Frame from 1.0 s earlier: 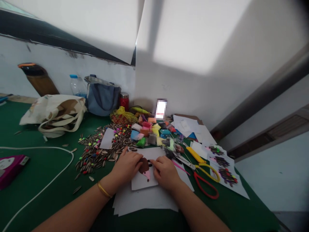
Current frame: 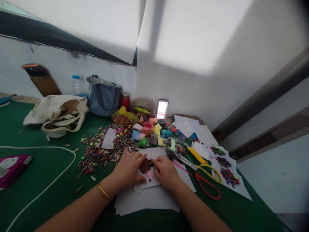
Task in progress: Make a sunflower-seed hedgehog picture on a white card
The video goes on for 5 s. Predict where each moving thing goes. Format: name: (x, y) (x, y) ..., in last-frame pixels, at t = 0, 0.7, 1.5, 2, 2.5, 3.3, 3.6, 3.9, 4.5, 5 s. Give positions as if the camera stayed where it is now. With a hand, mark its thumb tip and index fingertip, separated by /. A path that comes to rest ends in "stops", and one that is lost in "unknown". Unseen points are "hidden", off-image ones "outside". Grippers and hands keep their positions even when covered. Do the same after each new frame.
left hand: (147, 181)/(148, 156) (145, 179)/(148, 156) (145, 179)/(148, 156) (145, 179)/(148, 156) (145, 180)/(148, 156) (144, 180)/(148, 156) (144, 180)/(148, 156) (143, 179)/(148, 155) (140, 178)/(146, 156) (140, 179)/(146, 157)
right hand: (156, 167)/(150, 160) (156, 168)/(150, 161) (153, 168)/(150, 164) (153, 166)/(151, 165) (153, 166)/(151, 165) (155, 165)/(150, 162) (153, 167)/(149, 162) (154, 166)/(150, 161) (187, 158)/(185, 159) (183, 169)/(183, 171)

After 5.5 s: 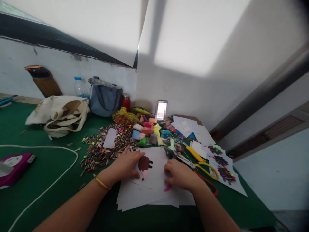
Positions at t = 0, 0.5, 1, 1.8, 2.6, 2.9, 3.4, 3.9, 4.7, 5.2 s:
pink plastic sculpting tool: (168, 186) (165, 169) (159, 161) (157, 163) (157, 162) (157, 162) (156, 166) (156, 167) (156, 166) (165, 160)
right hand: (167, 180)/(167, 176) (166, 169)/(165, 170) (162, 160)/(158, 162) (158, 162)/(156, 163) (158, 162)/(157, 163) (158, 162)/(157, 164) (157, 166)/(156, 167) (156, 167)/(156, 169) (157, 166)/(155, 168) (167, 158)/(165, 160)

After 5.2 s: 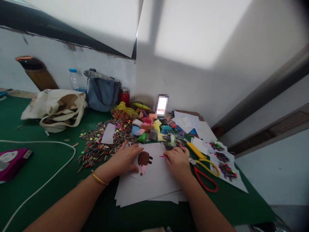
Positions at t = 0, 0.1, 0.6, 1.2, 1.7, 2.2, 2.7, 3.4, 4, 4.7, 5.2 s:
pink plastic sculpting tool: (164, 157) (165, 160) hidden hidden hidden hidden hidden hidden (179, 183) stops
blank white paper card: (108, 133) (108, 133) (108, 133) (108, 133) (111, 133) (107, 121) (125, 132) (125, 133) (150, 152) (151, 157) (172, 147)
left hand: (138, 169)/(145, 151) (138, 169)/(144, 150) (137, 170)/(144, 149) (127, 141)/(123, 137) (110, 133)/(105, 132) (96, 117)/(94, 119) (113, 129)/(110, 131) (112, 129)/(110, 131) (137, 140)/(135, 142) (137, 146)/(135, 147) (147, 165)/(143, 161)
right hand: (167, 155)/(165, 157) (167, 156)/(166, 160) (160, 163)/(151, 154) (157, 164)/(155, 161) (158, 164)/(155, 161) (158, 164)/(156, 161) (158, 159)/(156, 148) (164, 155)/(163, 142) (152, 137)/(153, 138) (177, 136)/(171, 128) (179, 147)/(175, 143)

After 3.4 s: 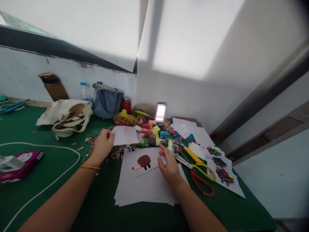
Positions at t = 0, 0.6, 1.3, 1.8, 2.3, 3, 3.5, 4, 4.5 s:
blank white paper card: (125, 135) (144, 150) (146, 154) (164, 147) (175, 170) (186, 184) (167, 194) hidden hidden
stack of white paper sheets: (148, 182) (148, 182) (148, 182) (148, 182) (153, 182) (153, 175) (152, 171) (154, 179) (152, 176)
left hand: (115, 134)/(113, 136) (136, 143)/(134, 146) (136, 149)/(134, 150) (144, 166)/(142, 163) (143, 201)/(143, 194) (145, 181)/(143, 185) (147, 167)/(147, 170) (147, 199)/(155, 187) (148, 192)/(146, 191)
right hand: (161, 158)/(160, 146) (150, 141)/(151, 142) (174, 141)/(168, 133) (174, 150)/(171, 147) (186, 169)/(183, 162) (197, 174)/(190, 166) (177, 185)/(175, 170) (164, 210)/(158, 206) (160, 190)/(159, 192)

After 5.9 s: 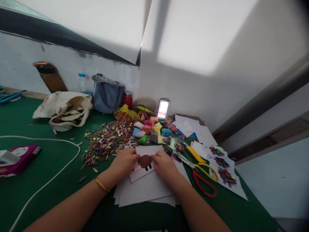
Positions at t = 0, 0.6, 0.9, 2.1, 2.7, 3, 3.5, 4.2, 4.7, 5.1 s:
handful of sunflower seeds: hidden hidden hidden (130, 145) (144, 162) (144, 163) (143, 162) (132, 149) stops
single sunflower seed: hidden hidden hidden hidden hidden hidden (150, 158) (156, 159) (144, 163) (143, 165)
left hand: (137, 160)/(141, 159) (124, 141)/(119, 136) (125, 137)/(121, 134) (133, 139)/(134, 140) (149, 151)/(151, 157) (150, 153)/(152, 158) (149, 152)/(149, 157) (137, 141)/(135, 145) stops
right hand: (157, 162)/(150, 157) (156, 160)/(152, 160) (156, 160)/(152, 159) (154, 158)/(151, 156) (149, 162)/(147, 154) (149, 162)/(146, 155) (152, 159)/(154, 159) (158, 159)/(157, 159) (149, 163)/(144, 161) (147, 163)/(143, 165)

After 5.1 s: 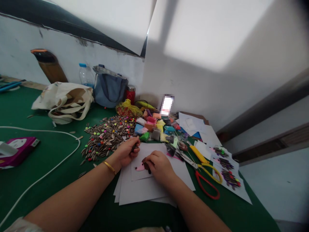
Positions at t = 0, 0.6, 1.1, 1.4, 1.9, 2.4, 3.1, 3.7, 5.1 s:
handful of sunflower seeds: (135, 146) (135, 147) (137, 150) (143, 156) (144, 158) (141, 152) (135, 147) stops
single sunflower seed: hidden hidden hidden hidden (149, 155) (156, 151) (144, 161) stops
left hand: (140, 138)/(138, 142) (140, 137)/(138, 142) (141, 139)/(144, 145) (147, 146)/(149, 152) (150, 147)/(150, 156) (146, 143)/(147, 149) (139, 139)/(139, 142) stops
right hand: (148, 161)/(145, 163) (146, 162)/(144, 162) (155, 155)/(149, 152) (150, 159)/(145, 154) (152, 158)/(150, 159) (157, 153)/(156, 153) (147, 158)/(145, 161) stops

